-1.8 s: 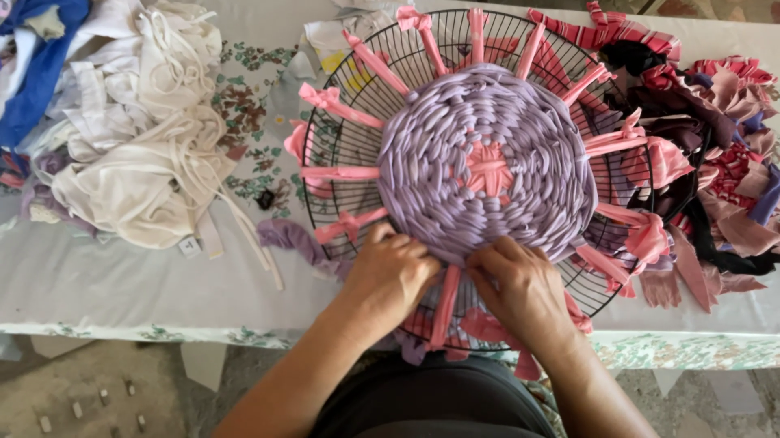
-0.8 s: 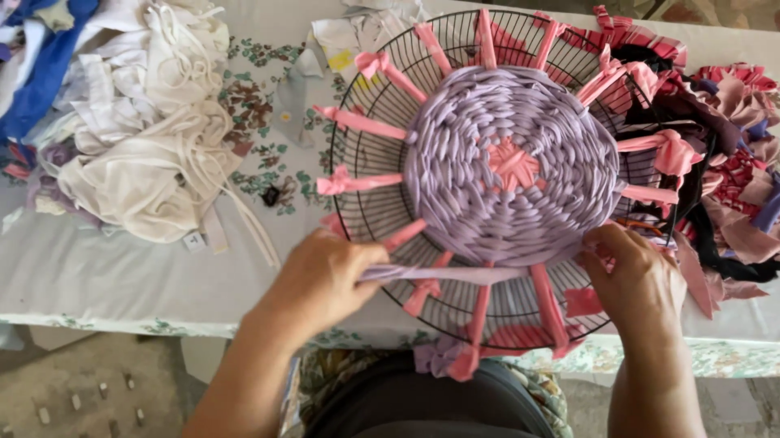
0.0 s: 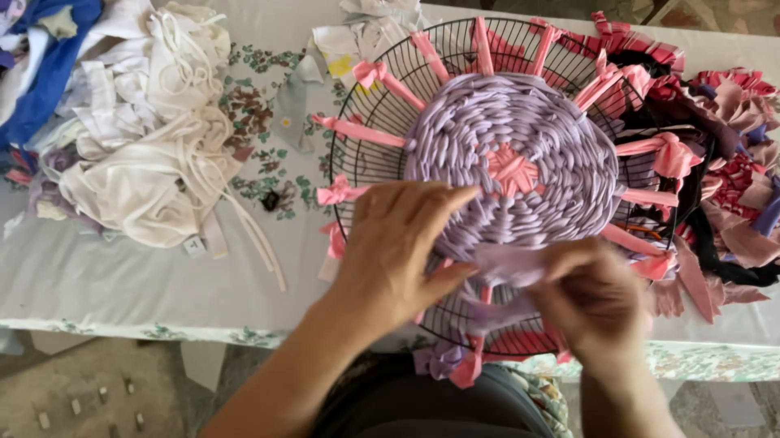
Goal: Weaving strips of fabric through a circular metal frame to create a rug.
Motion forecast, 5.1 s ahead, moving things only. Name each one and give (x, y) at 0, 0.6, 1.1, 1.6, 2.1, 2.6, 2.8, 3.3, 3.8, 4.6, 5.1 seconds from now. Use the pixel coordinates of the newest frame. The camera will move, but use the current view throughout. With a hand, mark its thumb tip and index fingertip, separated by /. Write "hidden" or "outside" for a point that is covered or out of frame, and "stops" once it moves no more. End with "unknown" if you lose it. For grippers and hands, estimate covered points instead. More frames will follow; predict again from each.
short lavender fabric strip: (506, 274) (456, 263) (322, 207) (419, 247) (413, 232) (451, 279) (452, 283) (427, 250) (446, 251) (459, 275) (401, 220)
left hand: (469, 262)/(469, 195) (429, 277)/(433, 259) (222, 163)/(235, 165) (416, 261)/(427, 248) (418, 236)/(410, 223) (447, 296)/(430, 282) (432, 282)/(427, 268) (421, 244)/(424, 175) (420, 265)/(436, 241) (404, 241)/(414, 240) (373, 205)/(366, 202)
right hand: (535, 287)/(555, 273) (446, 282)/(457, 271) (541, 267)/(544, 260) (503, 292)/(506, 284) (501, 284)/(513, 268) (604, 239)/(603, 230) (587, 250)/(613, 216) (434, 274)/(448, 255) (449, 271)/(456, 268) (513, 269)/(517, 238) (633, 315)/(635, 331)

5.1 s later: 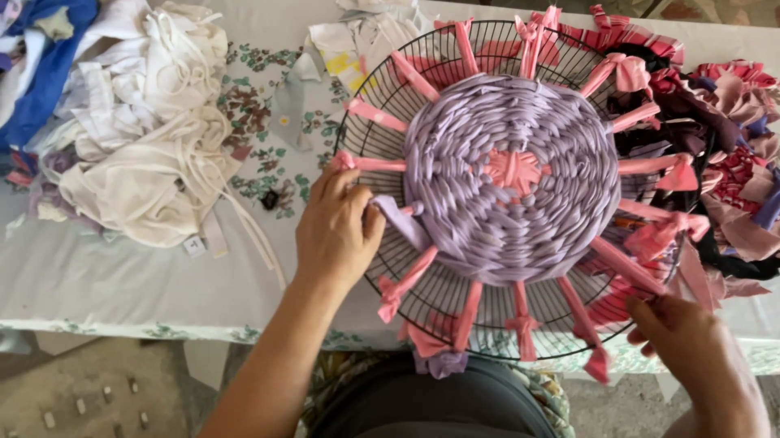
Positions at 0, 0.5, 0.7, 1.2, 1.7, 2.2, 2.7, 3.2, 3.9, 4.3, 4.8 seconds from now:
round wire frame with woven rug: (512, 178) (504, 141) (505, 141) (481, 138) (483, 141) (483, 151) (484, 165) (481, 167) (474, 168) (484, 151) (479, 162)
short lavender fabric strip: (400, 219) (425, 223) (425, 208) (449, 243) (448, 235) (480, 232) (461, 269) (463, 267) (449, 259) (463, 249) (460, 259)
left hand: (372, 205)/(365, 202) (374, 226)/(372, 221) (395, 234)/(395, 227) (409, 248)/(418, 242) (441, 232)/(454, 224) (415, 281)/(414, 281) (454, 295)/(473, 249) (435, 275)/(429, 265) (440, 269)/(428, 232) (449, 261)/(444, 228) (448, 274)/(442, 240)
right hand: (633, 311)/(635, 327) (728, 263)/(723, 262) (665, 260)/(665, 257) (522, 242)/(527, 234) (450, 252)/(450, 231) (475, 245)/(484, 251) (474, 291)/(472, 281) (655, 253)/(694, 237) (628, 247)/(619, 240) (650, 240)/(632, 216) (649, 244)/(629, 219)

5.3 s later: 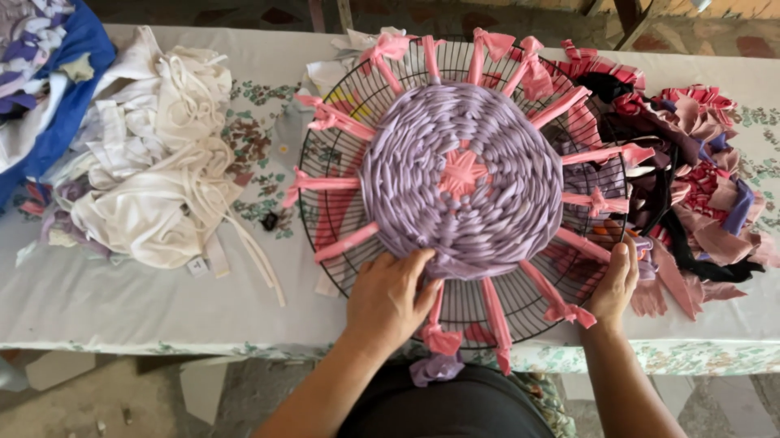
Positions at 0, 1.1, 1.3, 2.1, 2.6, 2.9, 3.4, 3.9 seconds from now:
round wire frame with woven rug: (462, 178) (444, 140) stops
short lavender fabric strip: (448, 268) (428, 213) (427, 216) hidden hidden hidden hidden hidden
long lavender fabric strip: hidden hidden (615, 240) (678, 248) (495, 286) (471, 267) (462, 249) (459, 233)
left hand: (436, 283)/(429, 251) (413, 224)/(409, 212) (414, 230)/(406, 210) (535, 294)/(515, 180) (402, 292)/(394, 307) (353, 269)/(346, 271) (308, 245)/(305, 225) (276, 227)/(277, 223)
right hand: (623, 250)/(609, 226) (578, 187)/(560, 197) (629, 176)/(607, 184) (517, 282)/(502, 271) (594, 301)/(586, 299) (619, 273)/(612, 274) (636, 268)/(633, 244) (672, 240)/(669, 233)

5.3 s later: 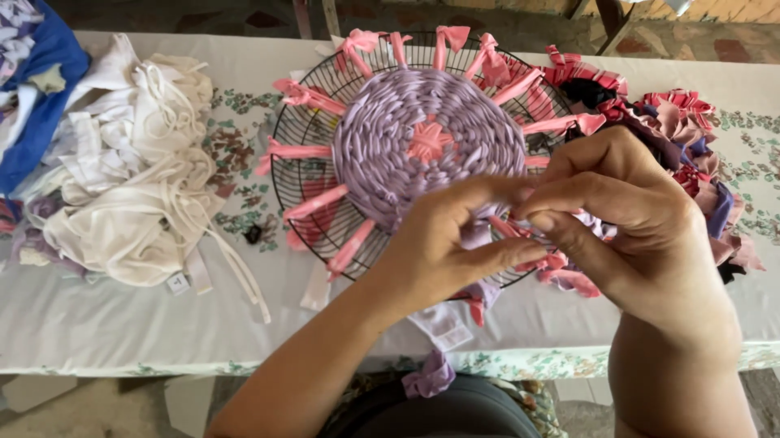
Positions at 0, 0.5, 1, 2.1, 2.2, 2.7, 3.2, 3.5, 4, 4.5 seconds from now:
long lavender fabric strip: (487, 249) (375, 162) (454, 237) (464, 250) (465, 256) (472, 252) (462, 252) (468, 261) (486, 248) (528, 216)
left hand: (536, 254)/(539, 198) (194, 130)/(208, 111) (444, 244)/(435, 239) (459, 263)/(468, 232) (461, 266)/(467, 256) (467, 268)/(471, 244) (468, 263)/(467, 253) (468, 269)/(466, 258) (480, 299)/(466, 243) (398, 258)/(398, 256)
right hand: (537, 225)/(526, 212) (608, 204)/(595, 196) (490, 253)/(481, 218) (498, 241)/(493, 233) (496, 241)/(490, 234) (513, 241)/(510, 235) (491, 256)/(503, 239) (489, 265)/(486, 262) (542, 243)/(532, 232) (755, 206)/(745, 161)

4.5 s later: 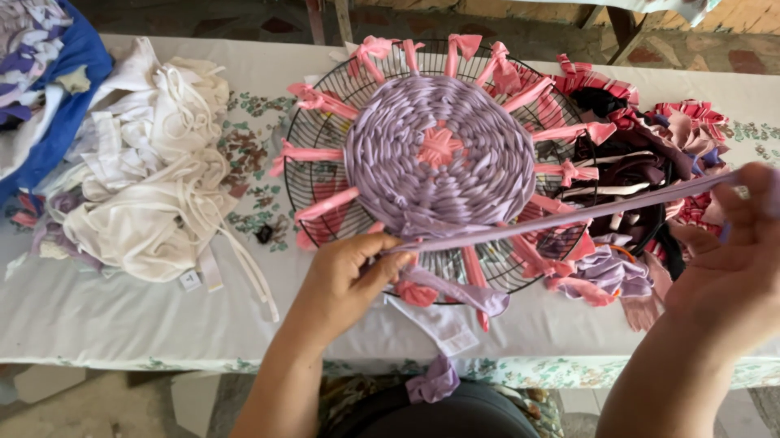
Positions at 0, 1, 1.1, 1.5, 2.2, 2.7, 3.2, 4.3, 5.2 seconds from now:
long lavender fabric strip: (536, 224) (468, 277) (459, 289) (470, 284) (477, 281) (472, 280) (447, 280) (467, 285) (486, 289)
left hand: (407, 262)/(407, 260) (453, 266)/(465, 261) (428, 253)/(450, 241) (466, 282)/(462, 226) (472, 294)/(471, 290) (460, 282)/(446, 275) (449, 269)/(439, 260) (463, 303)/(451, 296) (478, 304)/(480, 298)
right hand: (766, 220)/(756, 175) (489, 283)/(487, 274) (497, 288)/(473, 286) (478, 284)/(471, 271) (494, 268)/(491, 249) (486, 278)/(496, 286) (484, 271)/(486, 251) (488, 294)/(487, 276) (493, 313)/(490, 303)

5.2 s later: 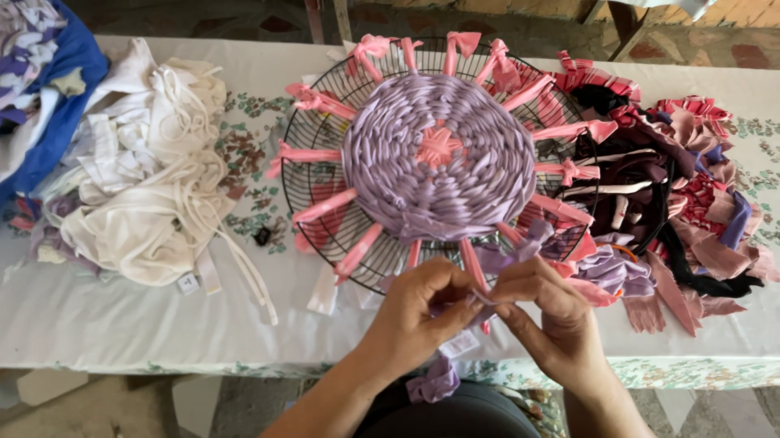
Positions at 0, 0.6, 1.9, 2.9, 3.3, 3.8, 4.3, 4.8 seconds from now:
long lavender fabric strip: (485, 292) (443, 278) (443, 279) (452, 279) (460, 280) (462, 275) (450, 281) (454, 286)
orange-handled scissors: (618, 254) (615, 254) (695, 246) (720, 279) (505, 341) (500, 325) (492, 329) (489, 337)
crumpled lavender fabric bundle: (615, 271) (615, 271) (618, 252) (618, 269) stops
left hand: (477, 307)/(479, 301) (421, 266)/(422, 250) (426, 275)/(428, 260) (435, 268)/(435, 261) (451, 277)/(447, 261) (453, 270)/(440, 256) (459, 316)/(478, 268) (465, 321)/(459, 311)
right hand: (492, 316)/(489, 306) (620, 283)/(630, 267) (703, 263)/(733, 247) (715, 309)/(718, 265) (496, 369)/(481, 327) (491, 350)/(508, 355) (512, 356)/(506, 373) (519, 368)/(493, 374)

